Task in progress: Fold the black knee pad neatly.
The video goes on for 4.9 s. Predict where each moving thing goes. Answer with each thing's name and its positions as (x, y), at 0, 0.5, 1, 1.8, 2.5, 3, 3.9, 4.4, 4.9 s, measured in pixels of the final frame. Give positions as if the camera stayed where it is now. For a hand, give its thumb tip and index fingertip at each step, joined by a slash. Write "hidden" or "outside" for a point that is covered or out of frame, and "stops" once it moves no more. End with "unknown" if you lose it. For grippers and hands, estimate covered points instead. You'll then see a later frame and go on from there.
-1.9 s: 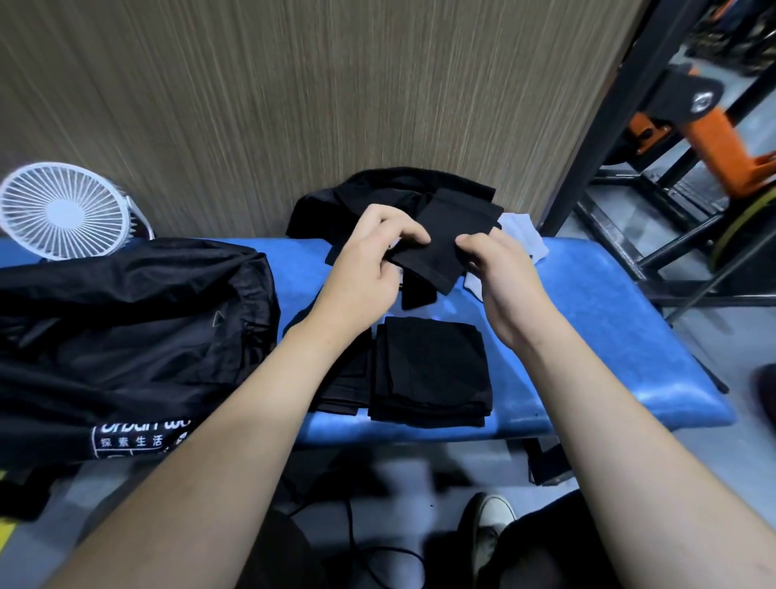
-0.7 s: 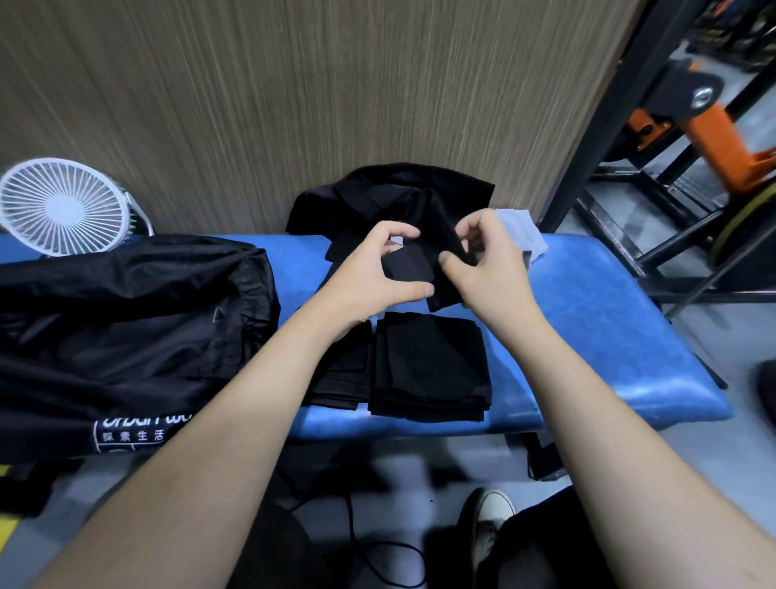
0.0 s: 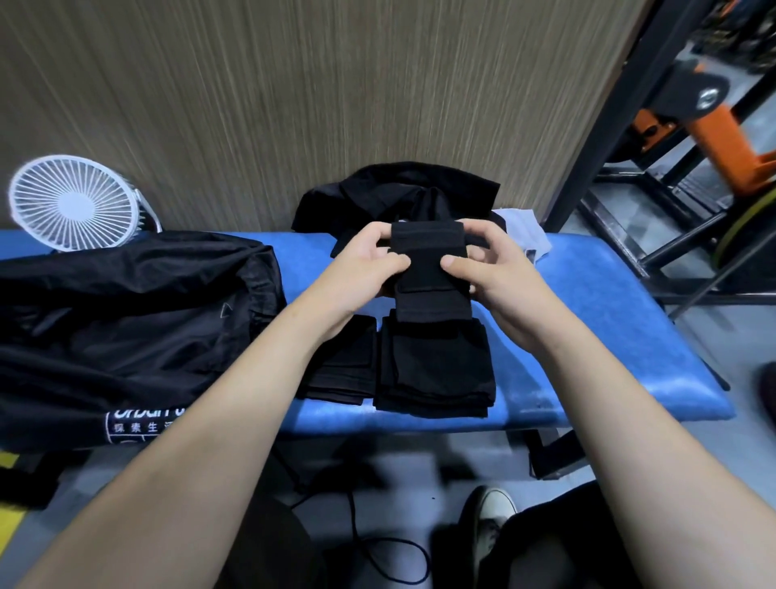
small black wrist band: (430, 270) (397, 302) (346, 322) (345, 335) stops
small black wrist band: hidden hidden (350, 263) (350, 263) (340, 244) (399, 206) (457, 252) (439, 244) (392, 280)
left hand: (409, 261)/(414, 241) (380, 274)/(385, 252) (327, 305)/(331, 293) (333, 267)/(337, 252) (326, 241)/(339, 226) (364, 215)/(368, 189) (427, 263)/(433, 211) (425, 220)/(433, 215) (384, 256)/(398, 240)
right hand: (443, 261)/(447, 230) (420, 279)/(420, 265) (364, 310)/(366, 304) (386, 260)/(385, 262) (371, 249)/(366, 244) (416, 247)/(416, 228) (484, 249)/(501, 214) (434, 276)/(432, 236) (421, 259)/(422, 225)

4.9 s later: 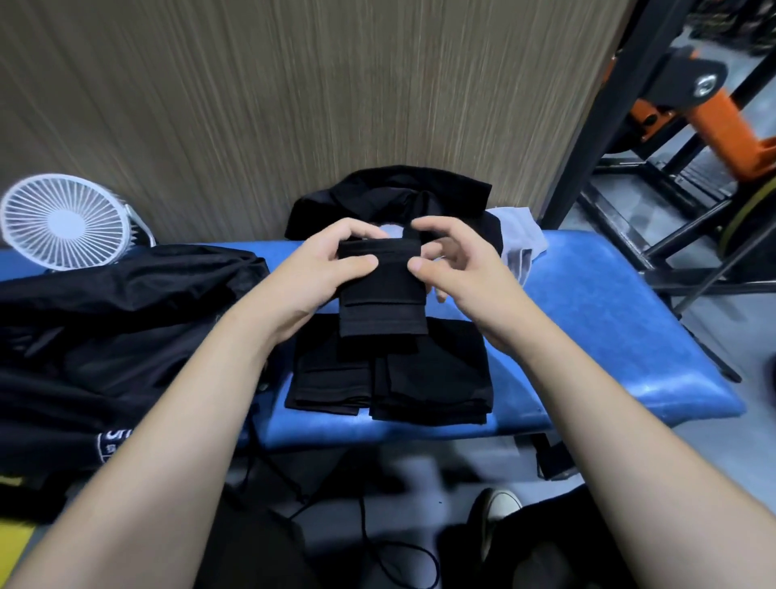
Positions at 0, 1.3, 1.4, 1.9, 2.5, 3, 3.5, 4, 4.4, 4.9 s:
small black wrist band: (382, 288) (339, 335) stops
black knee pad with grey ring: (412, 188) (412, 188) (412, 188) (421, 178) (444, 147) (546, 242) (630, 303) (615, 347) (570, 346) (587, 344)
left hand: (374, 263)/(388, 246) (344, 268)/(351, 261) (349, 250)/(357, 240) (380, 211)/(380, 194) (346, 190)/(352, 179) (450, 266)/(471, 233) (520, 287)/(546, 278) (539, 345)/(555, 321) (529, 326)/(539, 289) (551, 320)/(539, 301)
right hand: (412, 265)/(411, 230) (413, 260)/(408, 262) (434, 247)/(430, 245) (473, 223)/(467, 199) (534, 176)/(524, 143) (647, 244)/(638, 204) (727, 316)/(697, 283) (657, 318)/(638, 291) (561, 341)/(556, 305) (591, 336)/(591, 302)

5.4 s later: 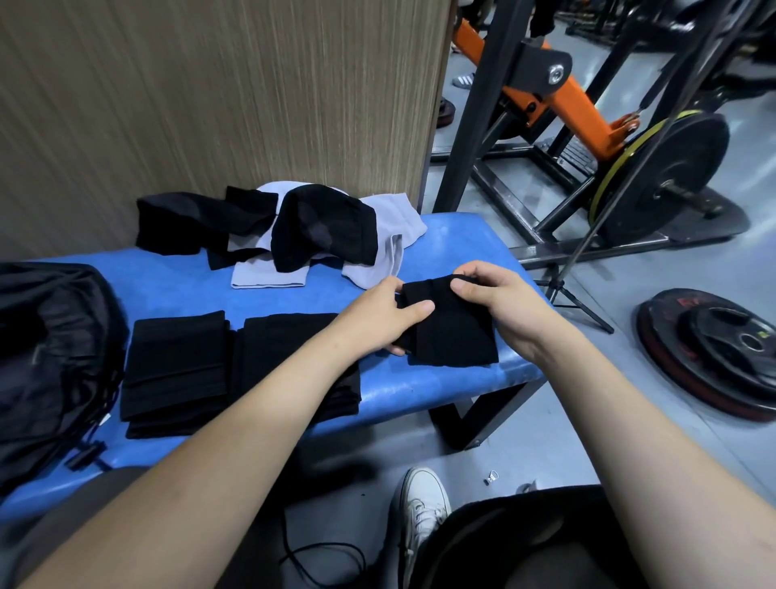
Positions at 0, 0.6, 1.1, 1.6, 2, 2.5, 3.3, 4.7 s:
black knee pad with grey ring: (450, 323) (448, 323) (383, 294) (278, 355) (270, 358) (214, 347) stops
black knee pad with grey ring: (324, 226) (324, 226) (324, 226) (324, 226) (324, 226) (324, 226) (324, 226) (366, 235)
left hand: (434, 302)/(417, 297) (422, 303)/(405, 282) (351, 273)/(353, 252) (276, 337)/(281, 308) (261, 330)/(266, 294) (293, 381)/(290, 305) (265, 350)/(268, 300) (270, 238)/(269, 221)
right hand: (452, 286)/(454, 287) (461, 310)/(460, 271) (410, 281)/(408, 259) (330, 331)/(330, 308) (321, 341)/(329, 310) (307, 402)/(306, 309) (276, 357)/(274, 295) (455, 229)/(440, 208)

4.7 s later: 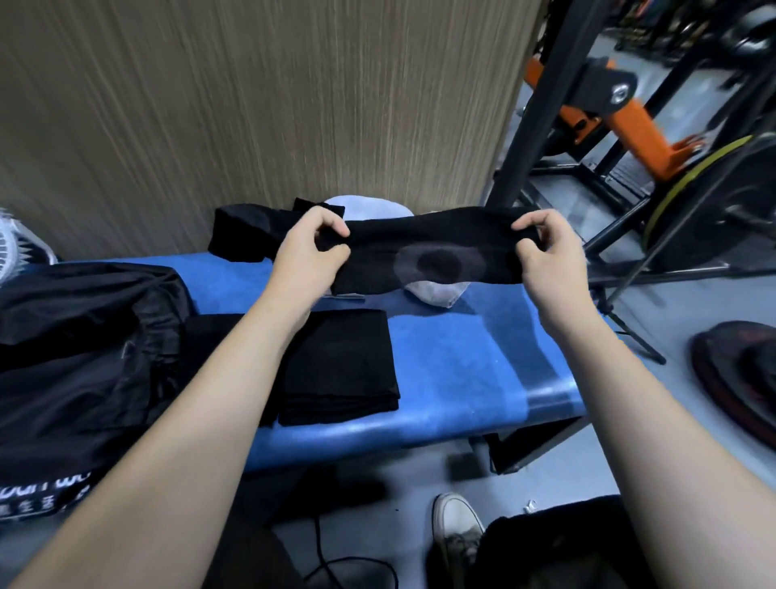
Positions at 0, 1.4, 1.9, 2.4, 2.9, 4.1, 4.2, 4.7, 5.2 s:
black knee pad with grey ring: (434, 253) (456, 292) (363, 315) (330, 347) (335, 356) stops
black knee pad with grey ring: (251, 231) (251, 231) (251, 231) (251, 231) (251, 231) (265, 226) (258, 219) (273, 214) (404, 247)
left hand: (343, 251)/(344, 235) (436, 282)/(444, 237) (339, 307)/(345, 286) (313, 343)/(310, 315) (324, 340)/(319, 295) (236, 248)/(228, 227) (228, 232)/(219, 216) (176, 190)/(157, 188) (328, 223)/(301, 199)
right hand: (526, 251)/(512, 230) (489, 271)/(499, 243) (389, 297)/(384, 262) (368, 323)/(364, 291) (323, 371)/(329, 307) (308, 262)/(311, 247) (312, 253)/(315, 232) (378, 209)/(373, 187) (498, 233)/(507, 218)

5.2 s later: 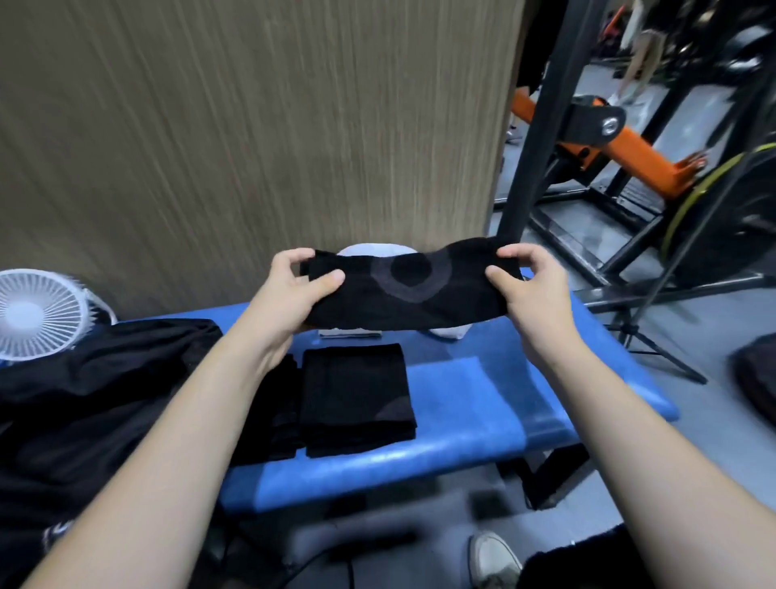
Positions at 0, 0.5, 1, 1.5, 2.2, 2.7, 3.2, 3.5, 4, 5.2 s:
black knee pad with grey ring: (410, 287) (531, 369) (522, 381) (494, 386) (508, 362) (501, 348) (422, 331) (366, 356) (349, 374) (350, 380)
left hand: (341, 272)/(318, 253) (478, 362)/(486, 340) (481, 378)/(483, 347) (490, 339)/(480, 341) (483, 354)/(478, 333) (473, 345)/(484, 302) (388, 331)/(397, 300) (332, 351)/(344, 325) (318, 369)/(326, 345) (330, 377)/(337, 329)
right hand: (493, 268)/(499, 253) (605, 342)/(585, 325) (554, 344)/(544, 323) (491, 374)/(485, 325) (531, 338)/(534, 322) (515, 344)/(518, 291) (450, 321)/(441, 303) (401, 349)/(395, 337) (382, 370)/(370, 346) (355, 397)/(357, 331)

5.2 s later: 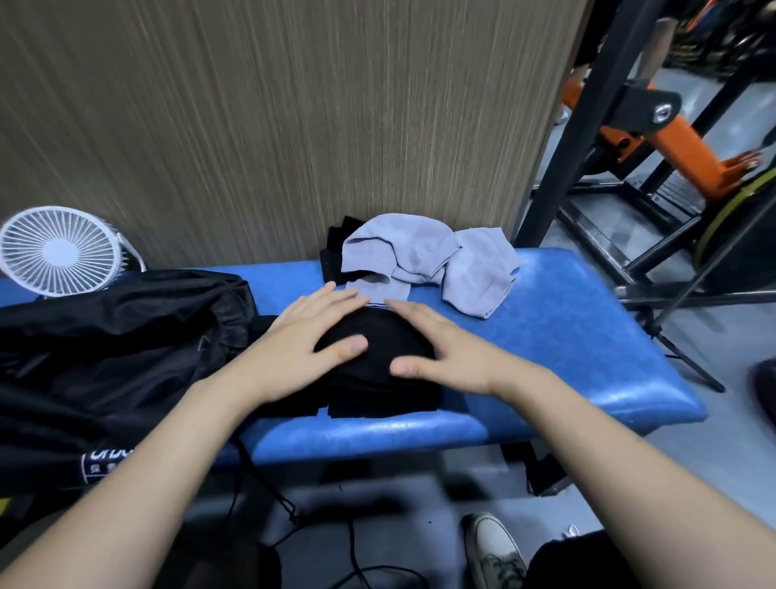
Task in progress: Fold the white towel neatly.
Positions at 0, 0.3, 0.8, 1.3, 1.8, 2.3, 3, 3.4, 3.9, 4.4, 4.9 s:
pale grey-white cloth sleeve: (401, 245) (401, 245) (401, 245) (394, 239) (407, 254) (421, 272) (538, 319) (554, 361) (536, 366) (532, 362) (530, 362)
left hand: (363, 339)/(369, 295) (326, 266)/(337, 266) (358, 263)/(367, 265) (355, 250)/(359, 253) (345, 235)/(329, 219) (344, 274)/(367, 261) (486, 311)/(492, 286) (514, 371)/(501, 335) (507, 341)/(501, 307) (510, 343)/(488, 284) (513, 337)/(507, 318)
right hand: (384, 362)/(387, 300) (448, 276)/(442, 273) (430, 288)/(425, 284) (428, 282)/(424, 254) (478, 230)/(474, 219) (500, 249)/(494, 243) (640, 308)/(610, 307) (634, 337)/(612, 323) (521, 332)/(506, 289) (543, 327)/(541, 306) (547, 349)/(542, 314)

